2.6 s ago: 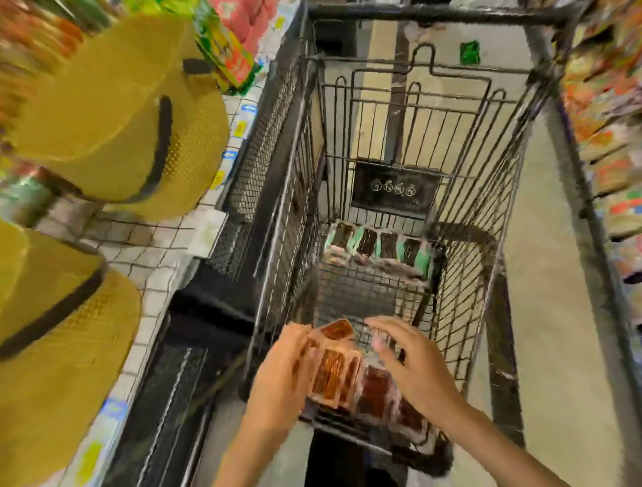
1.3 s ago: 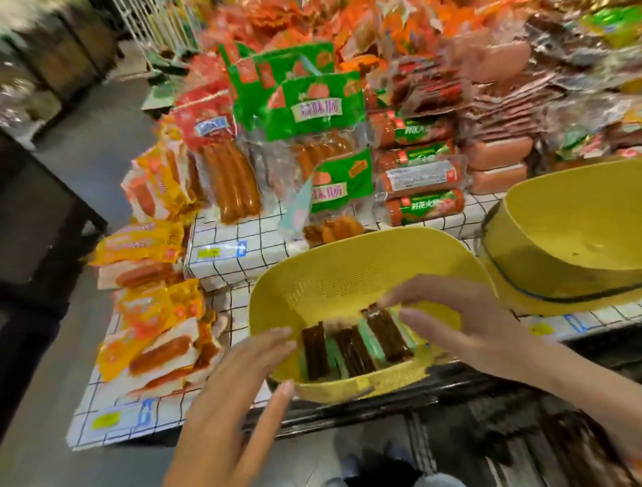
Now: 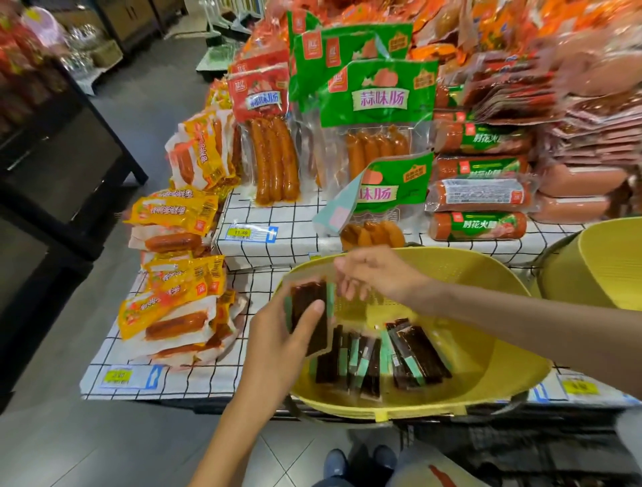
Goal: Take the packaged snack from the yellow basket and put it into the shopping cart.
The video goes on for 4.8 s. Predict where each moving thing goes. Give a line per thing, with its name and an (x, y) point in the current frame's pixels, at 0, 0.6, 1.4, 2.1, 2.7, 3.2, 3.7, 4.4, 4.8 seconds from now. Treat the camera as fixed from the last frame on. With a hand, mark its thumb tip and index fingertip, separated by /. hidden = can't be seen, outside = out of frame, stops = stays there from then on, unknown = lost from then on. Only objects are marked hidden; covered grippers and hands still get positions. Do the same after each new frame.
stack of green-edged dark snack packs: (308, 311) (285, 304) (326, 317) (344, 311) (320, 309) (314, 313) (296, 302) (299, 308) (304, 314)
left hand: (327, 297)/(325, 277) (282, 277)/(289, 263) (338, 300)/(332, 273) (361, 287)/(355, 267) (340, 304)/(329, 270) (332, 304)/(323, 276) (313, 288)/(300, 262) (313, 293)/(298, 266) (308, 277)/(318, 270)
right hand: (328, 269)/(333, 287) (358, 297)/(350, 286) (409, 353)/(420, 340) (344, 303)/(373, 303) (398, 344)/(437, 347) (400, 316)/(403, 308) (348, 304)/(372, 326) (388, 309)/(386, 315) (355, 279)/(360, 274)

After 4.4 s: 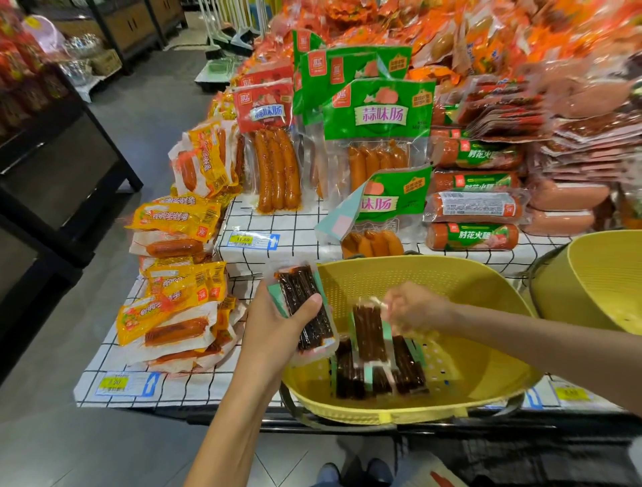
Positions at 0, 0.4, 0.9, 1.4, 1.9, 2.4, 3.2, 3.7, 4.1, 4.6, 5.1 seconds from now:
stack of green-edged dark snack packs: (304, 311) (311, 316) (306, 316) (306, 317) (308, 311) (307, 317) (371, 307) (383, 305) (399, 295) (484, 343) outside
stack of green-edged dark snack packs: hidden hidden hidden hidden hidden (370, 358) (398, 311) (421, 311) (450, 320) (597, 408) hidden
left hand: (318, 297)/(303, 271) (314, 279)/(323, 274) (317, 300)/(297, 276) (313, 297)/(294, 275) (327, 298)/(301, 270) (323, 304)/(297, 275) (365, 280)/(385, 272) (394, 321)/(397, 272) (425, 312)/(398, 265) (487, 332)/(484, 308) outside
right hand: (387, 315)/(385, 320) (359, 283)/(364, 279) (339, 351)/(348, 342) (371, 300)/(376, 305) (356, 339)/(381, 354) (360, 358)/(367, 324) (385, 319)/(349, 301) (411, 312)/(369, 292) (435, 319)/(407, 281) (607, 425)/(542, 366) unknown

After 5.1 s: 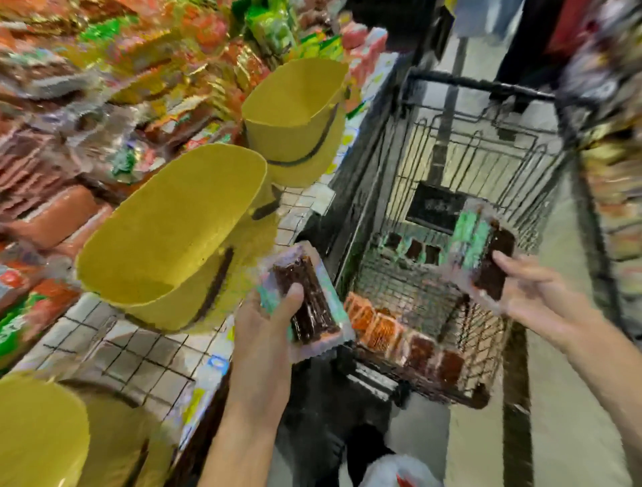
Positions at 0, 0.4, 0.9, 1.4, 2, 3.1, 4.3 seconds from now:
stack of green-edged dark snack packs: (305, 301) (404, 224) (400, 232) (399, 240) (418, 212) hidden hidden
stack of green-edged dark snack packs: (481, 253) (514, 230) (467, 255) (452, 257) (469, 221) hidden hidden
left hand: (303, 289)/(299, 265) (399, 222)/(397, 215) (402, 232)/(392, 225) (398, 237)/(389, 231) (402, 243)/(401, 235) unknown
right hand: (494, 257)/(465, 233) (515, 236)/(503, 227) (465, 258)/(471, 256) (451, 257)/(459, 260) (451, 249)/(447, 240) outside outside

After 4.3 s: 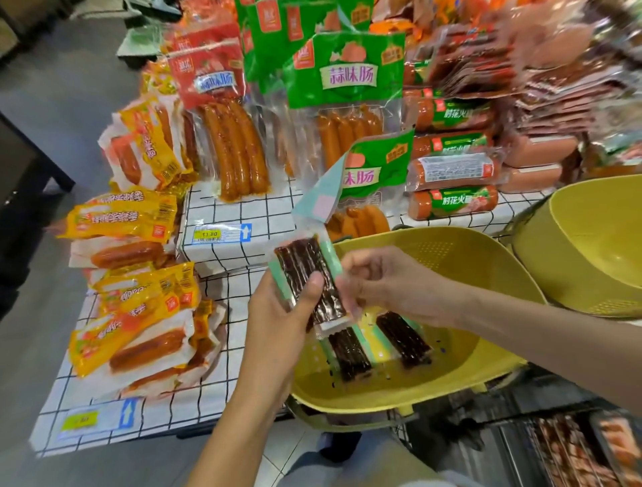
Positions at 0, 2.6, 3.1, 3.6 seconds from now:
bunch of green-edged dark snack packs: (312, 284) (265, 300) (288, 292) (285, 289)
left hand: (324, 274)/(315, 255) (273, 283)/(255, 248) (295, 275)/(280, 239) (288, 273)/(273, 240)

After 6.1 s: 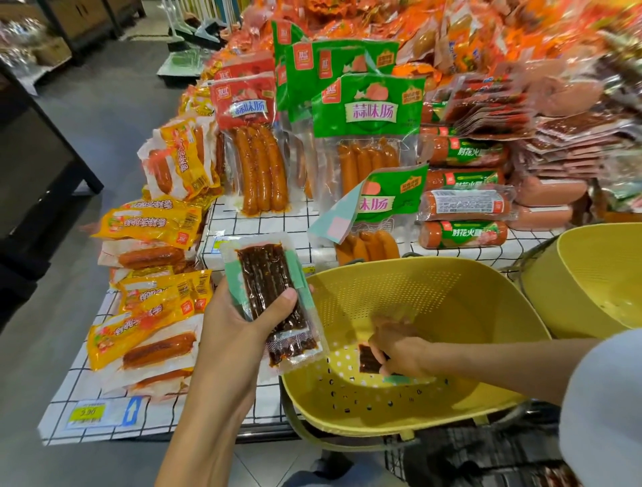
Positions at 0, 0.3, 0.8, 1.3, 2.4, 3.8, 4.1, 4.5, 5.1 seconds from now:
bunch of green-edged dark snack packs: (275, 301) (271, 302) (276, 298) (372, 290) (382, 287) outside outside outside outside
bunch of green-edged dark snack packs: (386, 362) (377, 359) (369, 336) (387, 283) (418, 282) outside outside outside outside
left hand: (293, 299)/(280, 267) (291, 300)/(275, 266) (294, 296)/(282, 264) (382, 259)/(386, 245) (411, 318)/(407, 255) outside outside outside outside
right hand: (387, 366)/(382, 351) (366, 368)/(372, 325) (368, 329)/(365, 317) (370, 286)/(353, 267) (418, 291)/(381, 276) outside outside outside outside

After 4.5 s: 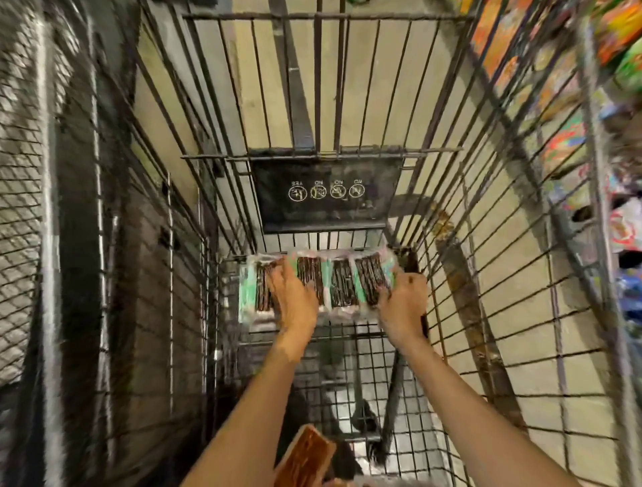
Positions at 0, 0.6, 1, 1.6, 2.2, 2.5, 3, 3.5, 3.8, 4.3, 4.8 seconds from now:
bunch of green-edged dark snack packs: (306, 281) (310, 283) (311, 282) (314, 297) (314, 297) (314, 297) (314, 297) (314, 297) (314, 297) (314, 297) hidden
left hand: (307, 281)/(282, 254) (305, 292)/(289, 266) (310, 295)/(297, 267) outside/(378, 470) outside outside outside outside outside unknown
right hand: (387, 288)/(395, 274) (378, 289)/(402, 274) (374, 290)/(392, 279) outside outside outside outside outside outside unknown

